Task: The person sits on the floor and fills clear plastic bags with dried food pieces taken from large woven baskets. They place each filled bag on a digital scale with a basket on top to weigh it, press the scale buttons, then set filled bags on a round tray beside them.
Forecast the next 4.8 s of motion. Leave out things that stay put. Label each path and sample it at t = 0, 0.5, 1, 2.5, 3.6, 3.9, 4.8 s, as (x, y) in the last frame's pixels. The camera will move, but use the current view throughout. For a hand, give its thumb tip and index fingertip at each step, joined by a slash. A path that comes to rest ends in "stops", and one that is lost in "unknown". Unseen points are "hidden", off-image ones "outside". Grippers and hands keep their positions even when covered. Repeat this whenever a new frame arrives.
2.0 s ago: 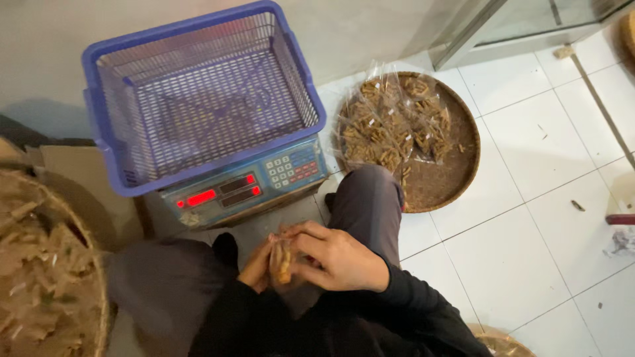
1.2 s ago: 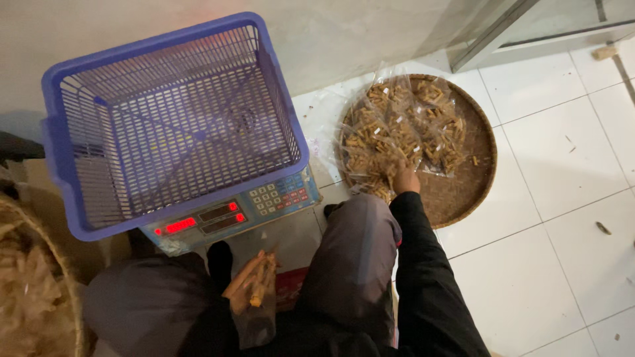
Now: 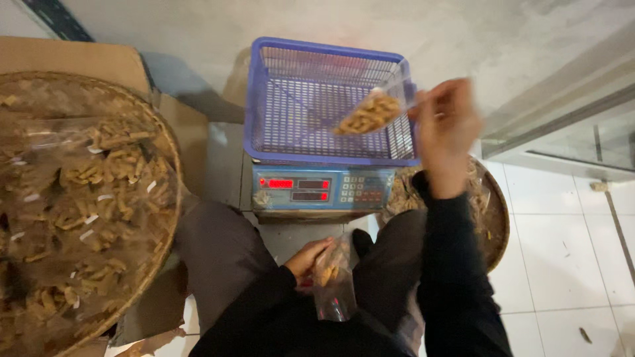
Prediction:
clear bag with a few dried sticks: (332, 276) (338, 280) (343, 283) (341, 255) (340, 250) (341, 249) (319, 272)
clear bag filled with dried sticks: (369, 114) (341, 141) (335, 143) (335, 143) outside outside hidden
left hand: (329, 238)/(342, 248) (335, 242)/(348, 252) (339, 246)/(349, 267) (328, 131)/(304, 108) outside outside (302, 237)/(313, 240)
right hand: (422, 91)/(432, 97) (347, 178)/(356, 170) (429, 218)/(433, 215) (353, 243)/(354, 245) (355, 241)/(356, 237) (358, 239)/(357, 232) (348, 276)/(352, 274)

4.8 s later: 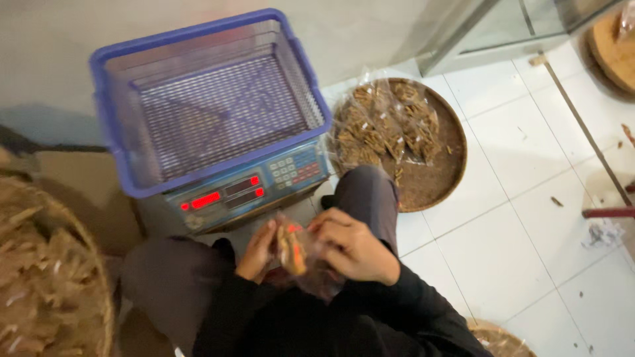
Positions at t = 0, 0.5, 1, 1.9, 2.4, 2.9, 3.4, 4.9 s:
clear bag with a few dried sticks: (296, 252) (277, 273) (274, 279) (299, 265) (314, 246) (311, 231) (311, 226) (266, 237)
clear bag filled with dried sticks: (363, 161) (363, 161) (367, 173) (385, 158) (344, 79) (222, 120) (223, 127) (223, 127)
left hand: (272, 223)/(285, 221) (273, 244)/(291, 241) (278, 243)/(291, 251) (292, 226)/(305, 235) (297, 213)/(310, 219) (291, 205)/(309, 209) (287, 204)/(304, 207) (240, 240)/(234, 225)
right hand: (316, 250)/(319, 247) (412, 159)/(411, 158) (342, 188)/(341, 173) (400, 155)/(399, 151) (418, 28)/(424, 32) (248, 143)/(235, 138) (356, 177)/(353, 163) (310, 236)/(298, 214)

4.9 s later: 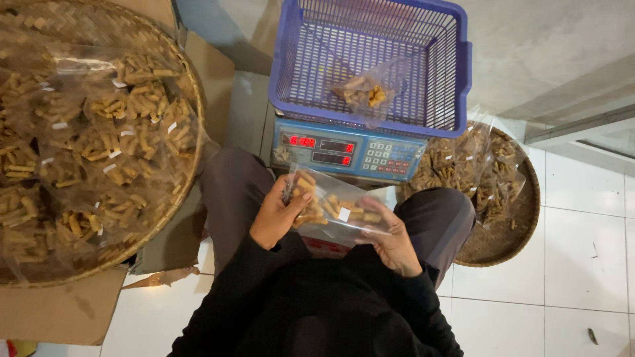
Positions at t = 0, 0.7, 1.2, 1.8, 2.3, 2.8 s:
clear bag with a few dried sticks: (327, 206) (346, 207) (341, 208) (351, 214) stops
pinch of dried sticks: (367, 215) (399, 208) (423, 125) (419, 99) (412, 97) (398, 205)
left hand: (306, 196)/(306, 181) (318, 194)/(325, 188) (321, 196)/(332, 193) (329, 198)/(344, 190) (329, 199)/(344, 193) (327, 199)/(339, 194)
right hand: (365, 228)/(364, 203) (396, 216)/(395, 199) (416, 132)/(422, 116) (397, 108)/(405, 89) (397, 105)/(402, 87) (386, 219)/(389, 191)

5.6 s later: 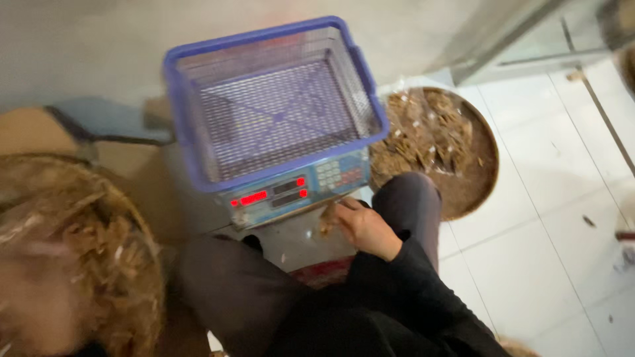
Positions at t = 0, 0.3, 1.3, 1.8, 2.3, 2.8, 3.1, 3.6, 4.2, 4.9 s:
clear bag with a few dried sticks: (328, 218) (329, 261) (289, 273) (288, 280) (301, 277) (329, 255) (340, 255) (344, 255) (347, 251) (347, 241)
clear bag filled with dried sticks: (391, 163) (391, 163) (395, 168) (385, 169) (399, 180) (453, 124) (354, 80) (297, 129) stops
left hand: (139, 252)/(126, 230) (296, 236)/(309, 226) (280, 249)/(295, 251) (285, 254)/(299, 256) (295, 242)/(309, 245) (313, 226)/(329, 230) (319, 225)/(335, 225) (325, 227)/(338, 227) (325, 228)/(338, 229) (319, 223)/(331, 220)
right hand: (339, 224)/(333, 216) (367, 256)/(366, 248) (394, 175)/(392, 162) (386, 167)/(386, 158) (422, 183)/(422, 182) (509, 116)/(507, 112) (433, 15)/(437, 18) (304, 158)/(302, 149) (412, 197)/(411, 188) (355, 175)/(348, 170)

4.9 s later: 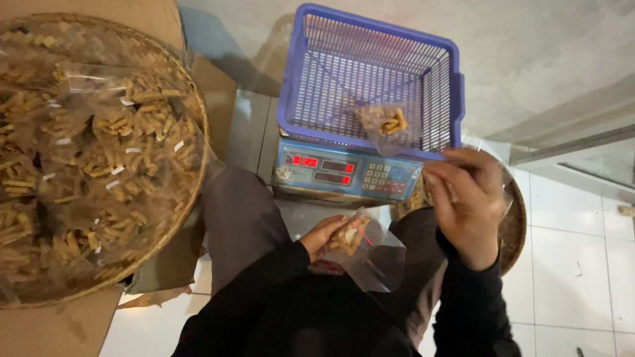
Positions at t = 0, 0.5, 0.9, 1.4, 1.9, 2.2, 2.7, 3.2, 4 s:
clear bag with a few dried sticks: (361, 246) (365, 242) (370, 244) (332, 237) (349, 238) (353, 238) stops
clear bag filled with dried sticks: (384, 121) (380, 116) (381, 100) (393, 115) (382, 116) stops
left hand: (345, 217)/(355, 221) (350, 217)/(358, 221) (354, 219)/(363, 223) (329, 201)/(343, 201) (337, 207)/(347, 205) (340, 208)/(351, 205) (338, 205)/(350, 206) (339, 207)/(351, 209) (341, 214)/(350, 216)
right hand: (428, 175)/(427, 165) (411, 143)/(401, 119) (415, 137)/(402, 101) (418, 173)/(425, 133) (401, 146)/(396, 107) (407, 144)/(384, 119) (407, 138)/(395, 132) (430, 194)/(422, 177) (395, 259)/(403, 222)

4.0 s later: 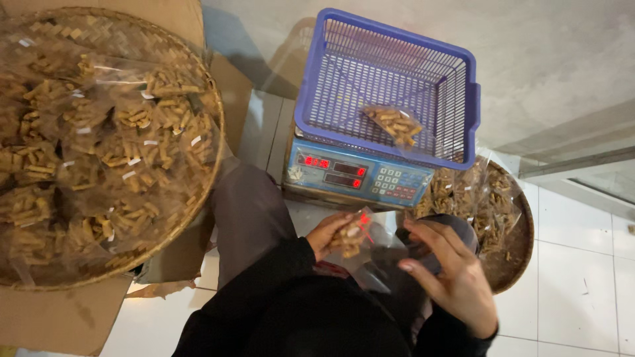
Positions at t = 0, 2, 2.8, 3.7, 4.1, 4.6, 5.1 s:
clear bag with a few dried sticks: (361, 241) (365, 229) (353, 231) (305, 265) (298, 267) (308, 273) (333, 276)
clear bag filled with dried sticks: (395, 124) outside hidden hidden hidden hidden hidden
clear bag filled with dried sticks: hidden hidden hidden (473, 212) (450, 206) (468, 204) (540, 181)
left hand: (348, 217)/(357, 219) outside (225, 188)/(229, 186) (319, 239)/(336, 246) (313, 243)/(325, 247) (324, 246)/(330, 251) (349, 244)/(353, 252)
right hand: (404, 263)/(414, 227) (382, 216)/(382, 216) (383, 244)/(377, 236) (489, 238)/(488, 231) (439, 215)/(437, 204) (461, 214)/(460, 213) (613, 188)/(614, 193)

